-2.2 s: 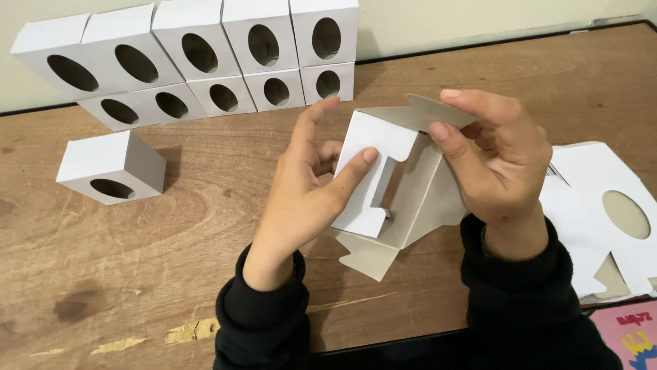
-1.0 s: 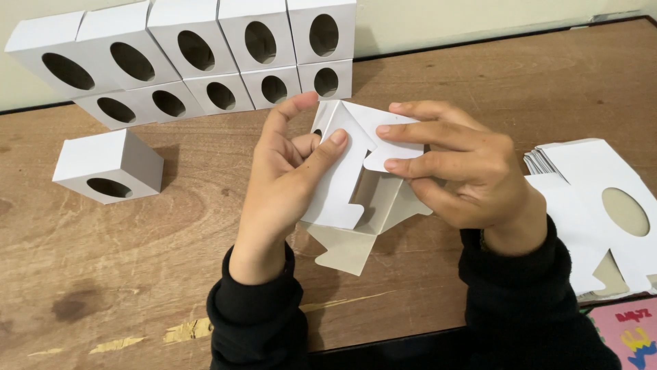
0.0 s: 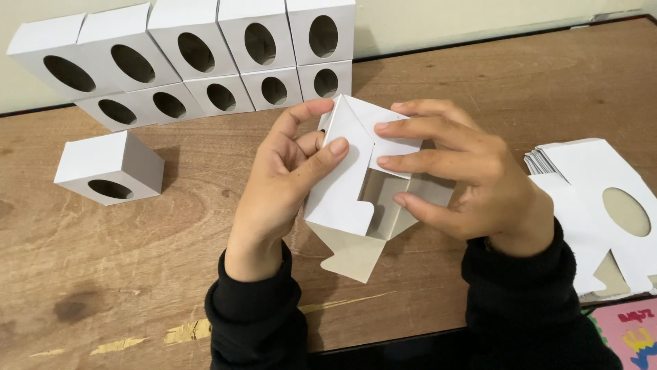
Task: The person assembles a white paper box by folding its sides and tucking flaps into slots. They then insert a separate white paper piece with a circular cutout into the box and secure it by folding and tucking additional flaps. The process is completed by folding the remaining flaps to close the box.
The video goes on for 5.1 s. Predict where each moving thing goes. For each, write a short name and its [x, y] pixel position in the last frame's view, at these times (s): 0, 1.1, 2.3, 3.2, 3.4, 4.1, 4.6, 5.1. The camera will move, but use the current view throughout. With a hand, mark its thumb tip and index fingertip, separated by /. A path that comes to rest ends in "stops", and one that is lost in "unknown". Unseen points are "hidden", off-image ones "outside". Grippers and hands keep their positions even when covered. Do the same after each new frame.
white paper box with oval cutout: [368, 180] [386, 156] [391, 166] [341, 148] [337, 137] [385, 141] [378, 132] [384, 137]
left hand: [338, 145]/[332, 107] [375, 175]/[346, 114] [386, 182]/[372, 127] [306, 144]/[268, 91] [288, 138]/[253, 85] [376, 233]/[382, 166] [379, 219]/[388, 177] [385, 228]/[387, 175]
right hand: [393, 193]/[383, 165] [428, 146]/[446, 142] [439, 121]/[432, 123] [448, 154]/[485, 125] [381, 210]/[382, 219] [442, 192]/[423, 203] [400, 227]/[409, 190] [413, 220]/[407, 180]

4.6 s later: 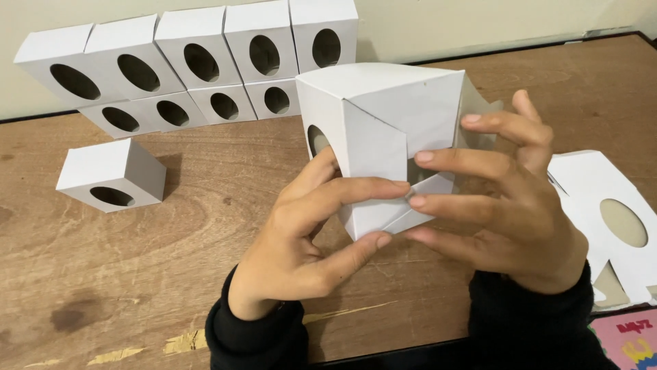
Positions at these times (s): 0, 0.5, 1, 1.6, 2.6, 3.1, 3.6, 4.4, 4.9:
white paper box with oval cutout: [385, 146] [390, 150] [389, 153] [380, 148] [379, 144] [379, 138] [385, 133] [402, 127] [388, 128]
left hand: [386, 231]/[396, 191] [393, 241]/[394, 188] [385, 224]/[393, 164] [381, 215]/[384, 159] [361, 222]/[353, 170] [355, 214]/[345, 147] [375, 202]/[353, 115] [387, 191]/[366, 108] [379, 215]/[235, 95]
right hand: [405, 238]/[414, 203] [418, 231]/[412, 193] [407, 227]/[408, 188] [398, 224]/[406, 181] [413, 228]/[433, 201] [430, 221]/[431, 210] [426, 213]/[421, 220] [411, 187]/[407, 216] [496, 134]/[576, 57]

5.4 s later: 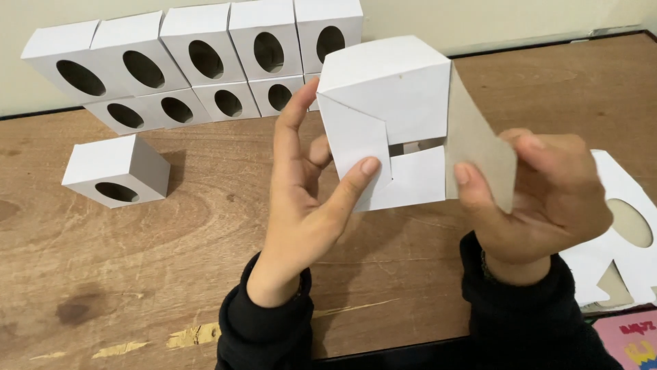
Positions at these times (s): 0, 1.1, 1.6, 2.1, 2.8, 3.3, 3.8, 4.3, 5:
white paper box with oval cutout: [388, 127] [400, 132] [404, 137] [404, 139] [406, 144] [406, 145] [408, 147] [411, 150] [414, 154]
left hand: [373, 164]/[315, 83] [374, 171]/[336, 103] [379, 176]/[343, 107] [381, 178]/[348, 107] [380, 182]/[353, 110] [383, 183]/[357, 111] [385, 184]/[361, 111] [383, 183]/[358, 112] [382, 184]/[361, 119]
right hand: [470, 156]/[527, 141] [431, 218]/[468, 161] [439, 208]/[462, 171] [422, 190]/[455, 169] [416, 182]/[454, 167] [414, 178]/[451, 165] [417, 181]/[447, 163] [441, 201]/[440, 157] [439, 188]/[438, 156]

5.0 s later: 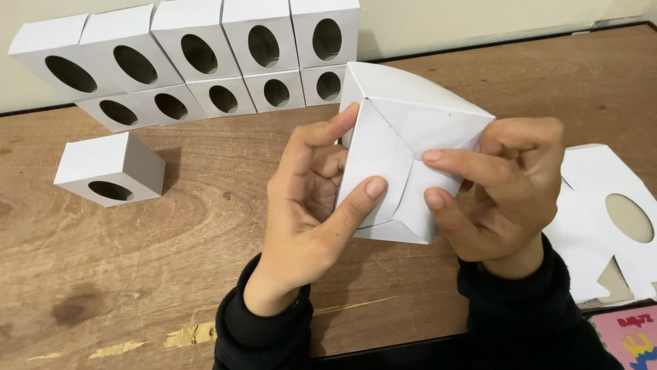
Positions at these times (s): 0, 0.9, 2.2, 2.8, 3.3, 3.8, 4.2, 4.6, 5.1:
white paper box with oval cutout: [411, 151] [417, 152] [402, 134] [375, 127] [357, 126] [401, 149] [400, 219] [390, 208] [382, 103]
left hand: [378, 183]/[355, 116] [375, 181]/[355, 130] [395, 174]/[353, 131] [358, 159]/[305, 118] [341, 155]/[282, 112] [377, 171]/[349, 120] [384, 229]/[404, 182] [365, 179]/[357, 172] [357, 167]/[353, 152]
right hand: [437, 187]/[436, 153] [405, 203]/[487, 173] [486, 122]/[480, 159] [439, 144]/[443, 175] [422, 156]/[438, 188] [461, 140]/[474, 144] [441, 199]/[476, 221] [444, 163]/[462, 188] [510, 115]/[440, 106]

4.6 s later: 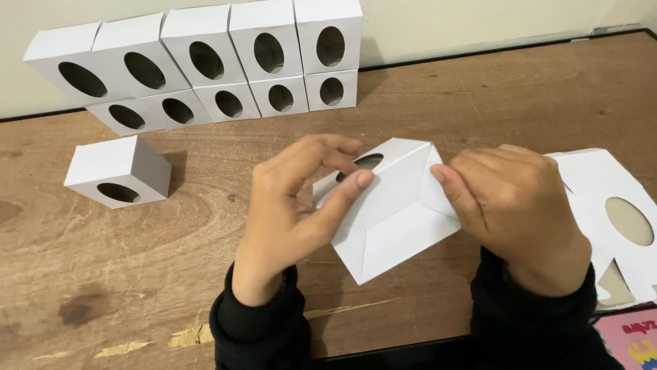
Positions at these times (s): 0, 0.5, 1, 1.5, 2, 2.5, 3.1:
white paper box with oval cutout: [390, 208] [382, 106] [403, 87] [339, 113] [358, 136] [375, 146] [382, 168]
left hand: [366, 179]/[358, 173] [358, 167]/[354, 153] [338, 174]/[337, 165] [319, 136]/[332, 134] [355, 148]/[339, 178] [356, 144]/[360, 157] [321, 155]/[375, 185]
right hand: [442, 164]/[461, 189] [504, 118]/[438, 110] [422, 176]/[528, 48] [360, 245]/[383, 126] [426, 139]/[427, 111] [437, 145]/[440, 101] [450, 138]/[447, 97]

